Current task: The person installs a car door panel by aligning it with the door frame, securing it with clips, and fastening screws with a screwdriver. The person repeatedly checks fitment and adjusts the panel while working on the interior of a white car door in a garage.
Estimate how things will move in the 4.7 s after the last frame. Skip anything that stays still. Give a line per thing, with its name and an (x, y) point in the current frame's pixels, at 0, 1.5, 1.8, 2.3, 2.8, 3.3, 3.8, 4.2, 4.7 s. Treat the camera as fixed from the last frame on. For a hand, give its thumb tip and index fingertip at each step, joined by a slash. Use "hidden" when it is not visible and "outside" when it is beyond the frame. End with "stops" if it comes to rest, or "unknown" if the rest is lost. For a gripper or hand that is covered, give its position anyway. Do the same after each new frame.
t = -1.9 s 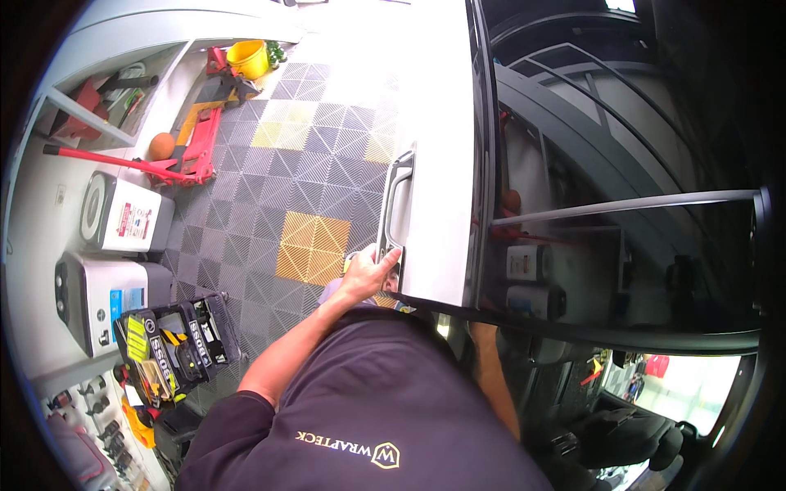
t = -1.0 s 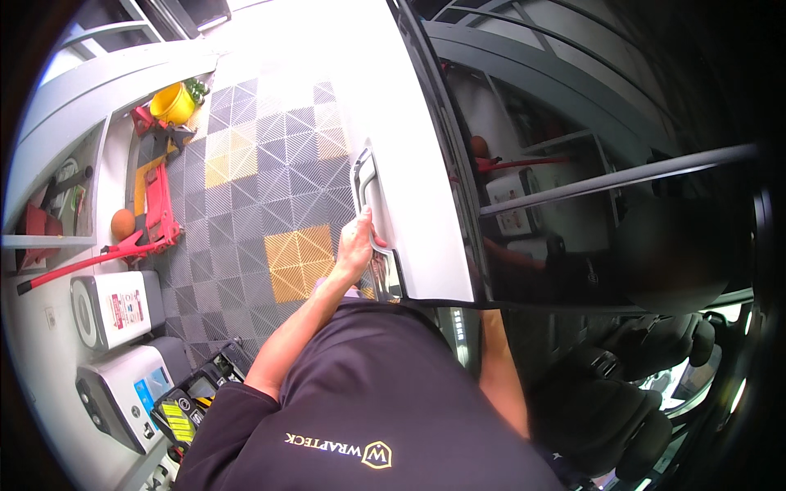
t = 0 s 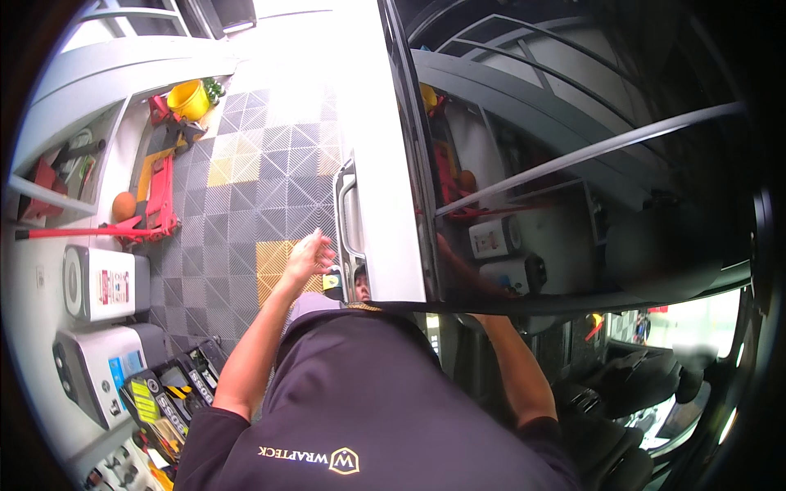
white sliding car door with tinted window: (440, 141) (440, 141) (399, 210) (439, 186) (473, 195) (466, 241) (477, 282) (486, 332) (510, 367)
thin metal rod tool: hidden hidden hidden hidden (373, 473) (392, 484) hidden hidden hidden
left hand: (320, 234)/(329, 247) (334, 365)/(332, 357) (366, 348)/(363, 356) (373, 385)/(376, 379) (382, 412)/(389, 400) (392, 440)/(399, 424) (403, 460)/(405, 452) (409, 473)/(405, 468) (409, 482)/(409, 478)
right hand: (446, 288)/(441, 275) (443, 356)/(440, 347) (446, 387)/(444, 383) (394, 454)/(390, 451) (373, 478)/(371, 474) (388, 490)/(385, 486) outside outside/(395, 490) outside

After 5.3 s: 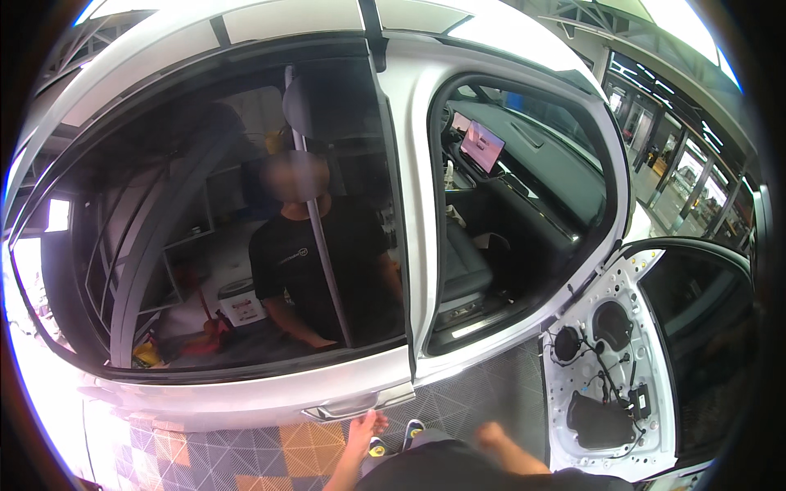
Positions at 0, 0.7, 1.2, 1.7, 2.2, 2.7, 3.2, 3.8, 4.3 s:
white sliding car door with tinted window: (227, 325) (227, 331) (217, 345) (239, 365) (247, 374) (253, 381) (254, 383) (269, 422) (261, 371)
thin metal rod tool: hidden hidden hidden hidden (515, 397) (520, 394) (508, 391) (506, 398) (474, 397)
left hand: (371, 411)/(380, 414) (366, 412)/(371, 412) (359, 411)/(374, 408) (386, 395)/(395, 388) (387, 396)/(393, 391) (386, 399)/(394, 394) (385, 401)/(393, 396) (360, 405)/(364, 396) (388, 396)/(377, 396)
right hand: (480, 439)/(475, 437) (487, 411)/(482, 413) (500, 394)/(498, 398) (516, 370)/(514, 375) (507, 386)/(505, 391) (514, 384)/(512, 388) (502, 382)/(501, 386) (501, 390)/(500, 393) (486, 395)/(482, 396)

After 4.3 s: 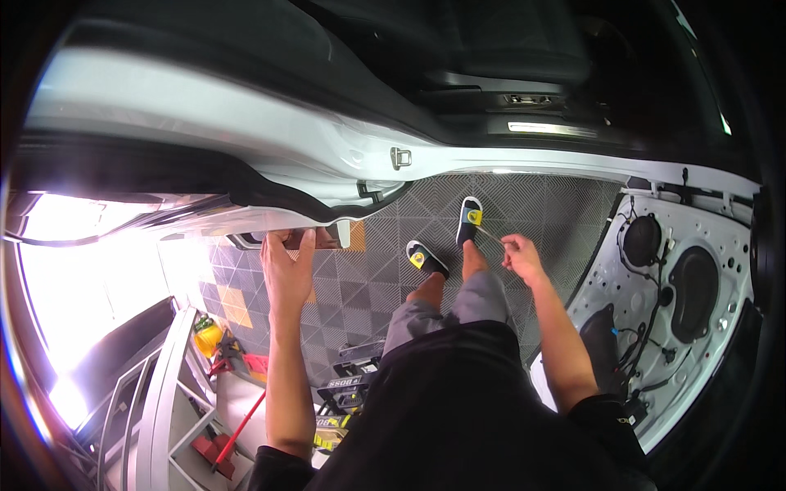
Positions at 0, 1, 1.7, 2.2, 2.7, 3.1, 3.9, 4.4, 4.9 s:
white sliding car door with tinted window: (178, 203) (173, 175) (141, 182) (147, 199) (134, 237) (139, 259) (127, 262) (116, 261) (115, 269)
thin metal rod tool: (493, 238) (473, 291) (498, 228) hidden hidden hidden hidden hidden hidden
left hand: (307, 239)/(296, 233) (324, 241)/(295, 250) (319, 235)/(298, 227) (301, 250)/(289, 249) (254, 270)/(252, 269) (237, 281)/(222, 280) (233, 278)/(204, 287) (207, 272)/(182, 283) (188, 267)/(164, 282)
right hand: (507, 245)/(503, 242) (484, 302)/(480, 297) (509, 239)/(506, 235) (540, 281)/(539, 279) (526, 198)/(521, 198) (545, 202)/(545, 202) (442, 196)/(442, 199) (350, 196)/(353, 200) (358, 194)/(366, 198)

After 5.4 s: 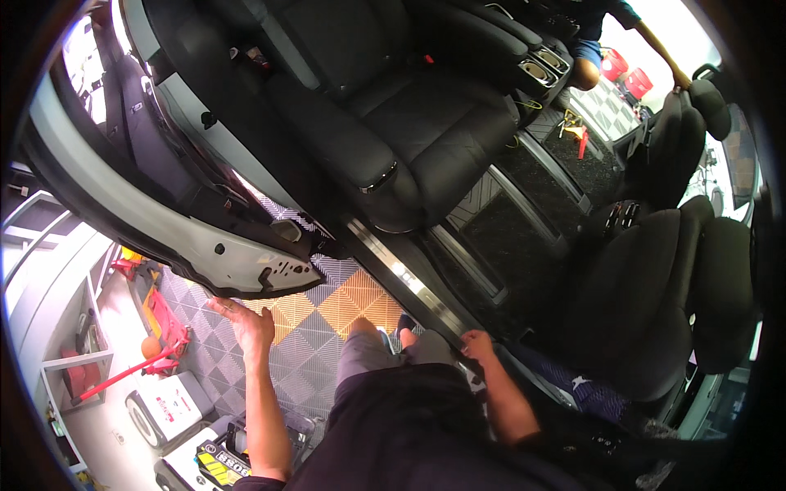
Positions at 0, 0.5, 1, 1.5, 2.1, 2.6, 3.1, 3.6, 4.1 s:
white sliding car door with tinted window: (141, 227) (157, 199) (169, 147) (181, 135) (165, 118) stops
left hand: (265, 308)/(216, 300) (264, 292)/(208, 289) (256, 285)/(205, 272) (252, 278)/(205, 265) (216, 328)/(225, 298) unknown
right hand: (464, 337)/(460, 338) (477, 306)/(479, 306) (457, 272)/(458, 275) (464, 297)/(463, 297) (420, 347)/(416, 346) (418, 405)/(416, 402) (417, 382)/(414, 378) (415, 372)/(414, 368) (415, 373)/(419, 366)

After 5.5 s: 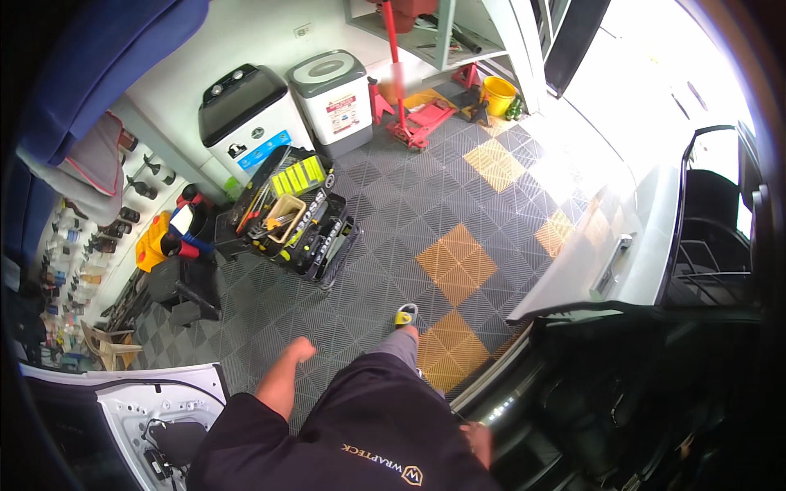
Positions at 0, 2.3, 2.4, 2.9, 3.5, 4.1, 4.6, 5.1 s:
thin metal rod tool: hidden (282, 224) (281, 224) (280, 224) (285, 220) (283, 223) (282, 209) (284, 202)
metal scissors: hidden (288, 229) (288, 229) (289, 235) (288, 231) (290, 234) (282, 195) (289, 184)
left hand: (309, 355)/(306, 356) (289, 233)/(290, 224) (289, 232)/(291, 222) (286, 239)/(292, 228) (290, 237)/(292, 220) (291, 233)/(296, 226) (279, 190)/(287, 198) (290, 188)/(282, 183)
right hand: (472, 423)/(468, 423) (292, 227)/(291, 227) (292, 226)/(290, 226) (289, 227)/(289, 227) (292, 227)/(292, 226) (292, 228)/(291, 228) (288, 216)/(287, 215) (290, 211)/(289, 209)

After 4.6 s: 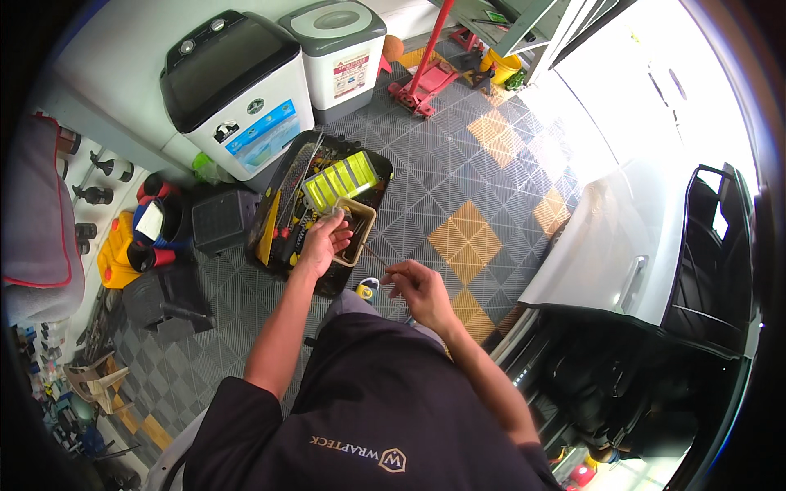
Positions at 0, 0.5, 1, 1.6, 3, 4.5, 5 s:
thin metal rod tool: (379, 264) (376, 250) (390, 237) (382, 235) (352, 242) hidden hidden
metal scissors: (336, 217) (335, 194) (348, 186) (374, 222) (328, 240) hidden hidden
left hand: (334, 211)/(341, 218) (338, 200)/(322, 191) (354, 206)/(346, 193) (370, 233)/(370, 209) (321, 260)/(308, 247) (459, 332)/(457, 327) (477, 329)/(474, 324)
right hand: (396, 277)/(389, 272) (394, 267)/(386, 261) (410, 258)/(402, 252) (406, 249)/(397, 246) (354, 255)/(351, 238) (429, 424)/(424, 421) (439, 444)/(436, 440)

